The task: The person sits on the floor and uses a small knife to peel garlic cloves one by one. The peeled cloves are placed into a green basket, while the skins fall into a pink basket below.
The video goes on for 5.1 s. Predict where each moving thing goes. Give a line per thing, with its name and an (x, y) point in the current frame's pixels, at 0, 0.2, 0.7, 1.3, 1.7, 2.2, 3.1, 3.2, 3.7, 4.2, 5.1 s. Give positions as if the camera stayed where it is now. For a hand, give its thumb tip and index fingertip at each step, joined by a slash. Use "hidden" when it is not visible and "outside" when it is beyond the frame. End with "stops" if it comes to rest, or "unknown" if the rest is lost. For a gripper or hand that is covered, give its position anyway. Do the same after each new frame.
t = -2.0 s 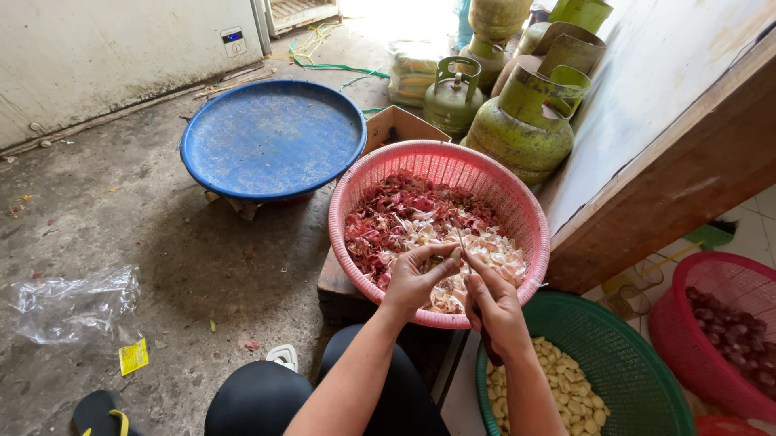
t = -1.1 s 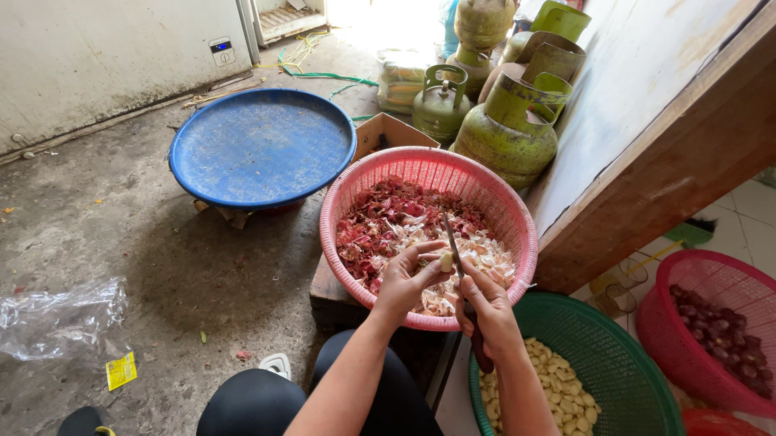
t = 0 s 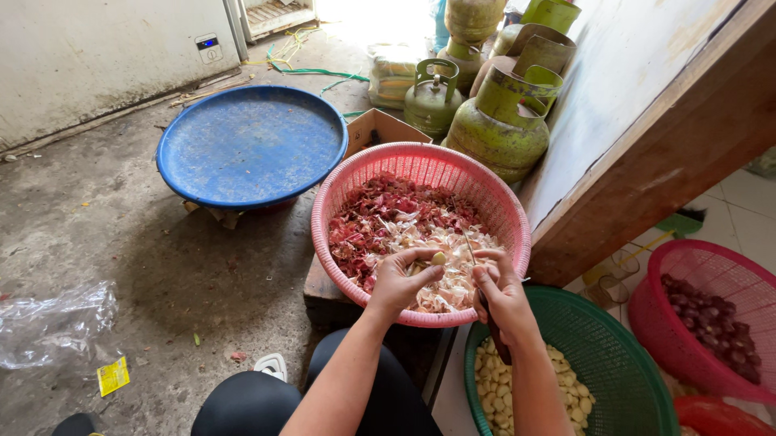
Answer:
small knife with dark handle: (483, 294) (480, 286) (560, 313) (463, 280) (473, 274) (475, 275) (470, 278) (468, 280) (448, 281) (454, 288) (475, 277)
garlic clove: (439, 258) (442, 262) (532, 313) hidden hidden hidden hidden hidden hidden hidden hidden
garlic clove: hidden hidden hidden (439, 267) (431, 259) (449, 270) (445, 270) (440, 267) (422, 269) (439, 265) (441, 262)
left hand: (440, 269)/(440, 254) (440, 272)/(440, 256) (431, 275)/(450, 250) (435, 261)/(440, 255) (425, 258)/(431, 253) (449, 274)/(449, 262) (442, 268)/(444, 268) (437, 264)/(438, 261) (431, 260)/(433, 261) (434, 261)/(438, 264) (436, 267)/(439, 257)
right hand: (477, 268)/(474, 250) (474, 269)/(465, 255) (534, 316)/(535, 314) (437, 279)/(443, 272) (453, 273)/(453, 269) (449, 275)/(454, 273) (444, 275)/(449, 264) (450, 281)/(453, 256) (443, 287)/(444, 256) (457, 281)/(447, 266) (473, 267)/(472, 241)

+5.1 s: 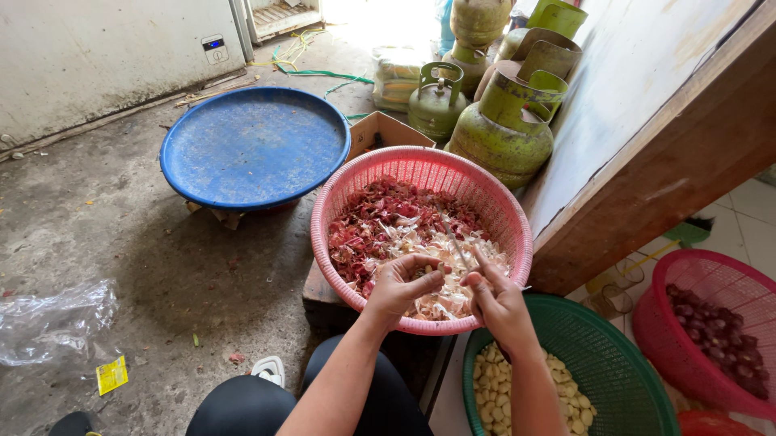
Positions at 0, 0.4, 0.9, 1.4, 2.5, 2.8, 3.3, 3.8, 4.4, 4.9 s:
small knife with dark handle: (475, 285) (446, 281) (455, 287) (451, 284) (484, 281) (523, 273) (508, 272) (456, 288) stops
garlic clove: (441, 269) (429, 267) (436, 260) (434, 267) (446, 280) (483, 325) hidden hidden hidden hidden
garlic clove: hidden hidden hidden hidden hidden hidden (456, 278) (440, 275) (422, 276) (423, 279)
left hand: (437, 273)/(440, 263) (434, 269)/(436, 260) (430, 263)/(432, 255) (435, 269)/(433, 261) (442, 281)/(446, 273) (496, 337)/(496, 330) (453, 280)/(463, 268) (438, 275)/(438, 266) (445, 272)/(444, 266) (446, 275)/(444, 269)
right hand: (473, 274)/(473, 248) (449, 286)/(440, 258) (461, 282)/(448, 263) (451, 287)/(445, 261) (487, 272)/(472, 258) (499, 264)/(500, 248) (485, 272)/(489, 265) (461, 285)/(447, 267) (459, 295)/(454, 263) (459, 289)/(450, 273)

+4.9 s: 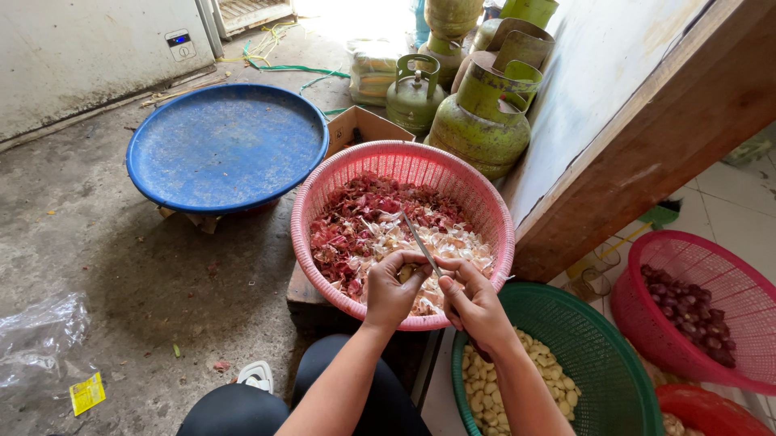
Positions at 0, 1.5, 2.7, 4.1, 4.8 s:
small knife with dark handle: (443, 281) (452, 284) (464, 285) (461, 263) (466, 269)
garlic clove: (407, 272) (429, 263) (438, 258) hidden hidden
right hand: (443, 280)/(434, 265) (456, 281)/(445, 253) (471, 278)/(454, 263) (437, 264)/(436, 262) (441, 269)/(441, 258)

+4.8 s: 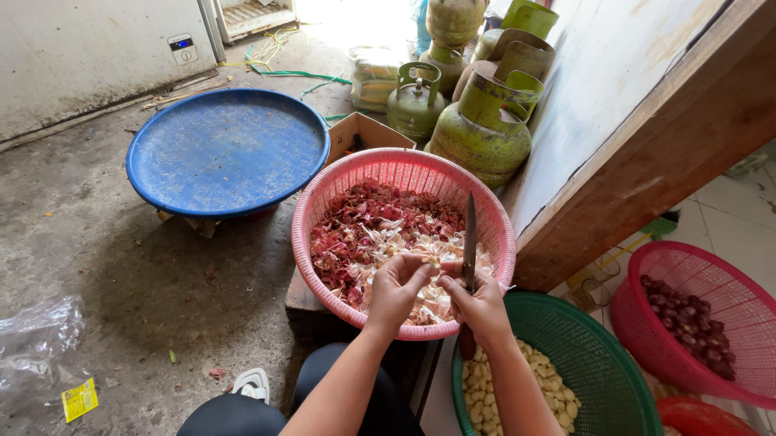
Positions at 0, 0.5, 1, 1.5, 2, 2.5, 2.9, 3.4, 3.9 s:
small knife with dark handle: (468, 279) (444, 286) (440, 287) (443, 301) (441, 286) (453, 291) stops
garlic clove: (432, 262) (417, 268) (412, 272) (428, 270) (427, 273) (434, 275) (436, 282) (437, 277) (437, 274)
left hand: (429, 266)/(429, 261) (422, 265)/(425, 263) (422, 270)/(425, 266) (427, 272)/(426, 266) (428, 274)/(430, 271) (427, 277)/(436, 271) (429, 276)/(430, 277) (428, 277)/(430, 272) (433, 280)/(437, 274)
right hand: (443, 279)/(442, 267) (441, 294)/(438, 260) (435, 292)/(434, 270) (440, 283)/(435, 273) (440, 288)/(437, 272) (461, 283)/(449, 286) stops

